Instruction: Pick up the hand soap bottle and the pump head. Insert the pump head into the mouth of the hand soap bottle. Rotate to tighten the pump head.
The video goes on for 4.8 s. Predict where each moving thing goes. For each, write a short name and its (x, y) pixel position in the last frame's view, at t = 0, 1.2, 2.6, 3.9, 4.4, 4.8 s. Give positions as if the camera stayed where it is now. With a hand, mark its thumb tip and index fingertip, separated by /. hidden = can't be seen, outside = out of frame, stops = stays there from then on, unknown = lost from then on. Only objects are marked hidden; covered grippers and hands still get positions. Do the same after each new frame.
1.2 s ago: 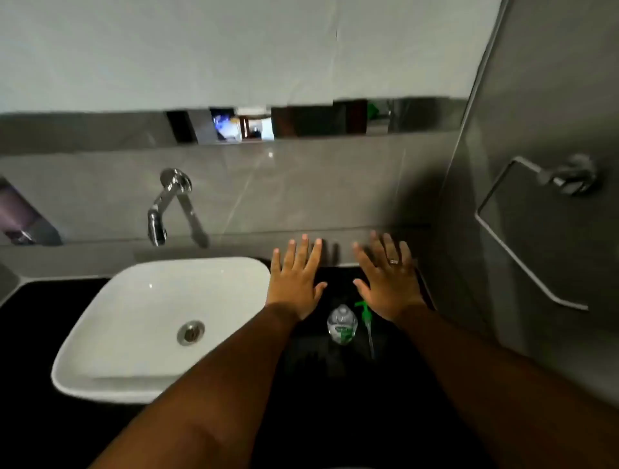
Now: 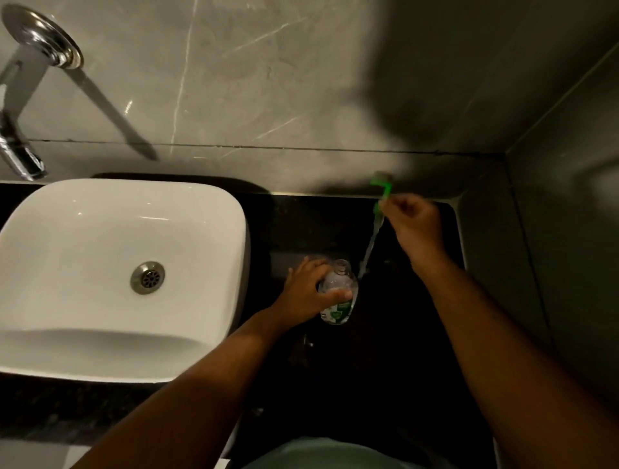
green pump head with tube: (380, 207) (348, 262) (347, 263) (340, 267) stops
left hand: (348, 291)/(337, 271) (354, 298)/(342, 271) (353, 301)/(342, 275) (351, 300)/(341, 275) (353, 305)/(345, 282) (351, 304)/(337, 291)
right hand: (380, 203)/(383, 202) (331, 274)/(345, 258) (336, 282)/(352, 251) (333, 282)/(358, 242) (324, 280)/(351, 273) (323, 276)/(358, 281)

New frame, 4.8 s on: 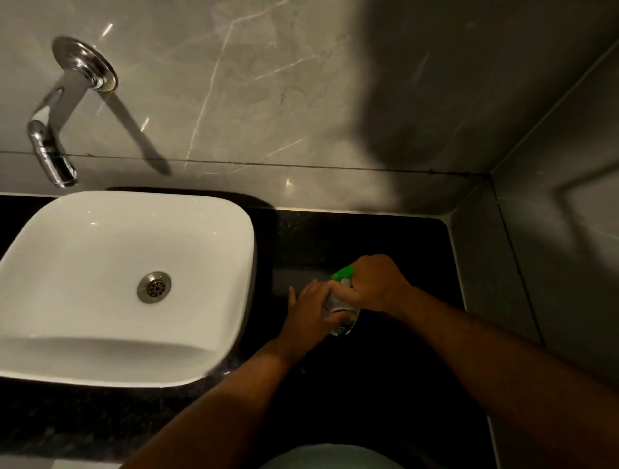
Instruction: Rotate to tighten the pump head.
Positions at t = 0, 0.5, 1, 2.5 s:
green pump head with tube: (344, 278) (344, 284) (346, 305) (348, 305)
left hand: (353, 311)/(340, 299) (350, 314)/(339, 285) (353, 327)/(337, 292) (352, 342)/(340, 293)
right hand: (327, 283)/(359, 289) (324, 292)/(357, 302) (346, 328)/(331, 295) (370, 310)/(364, 269)

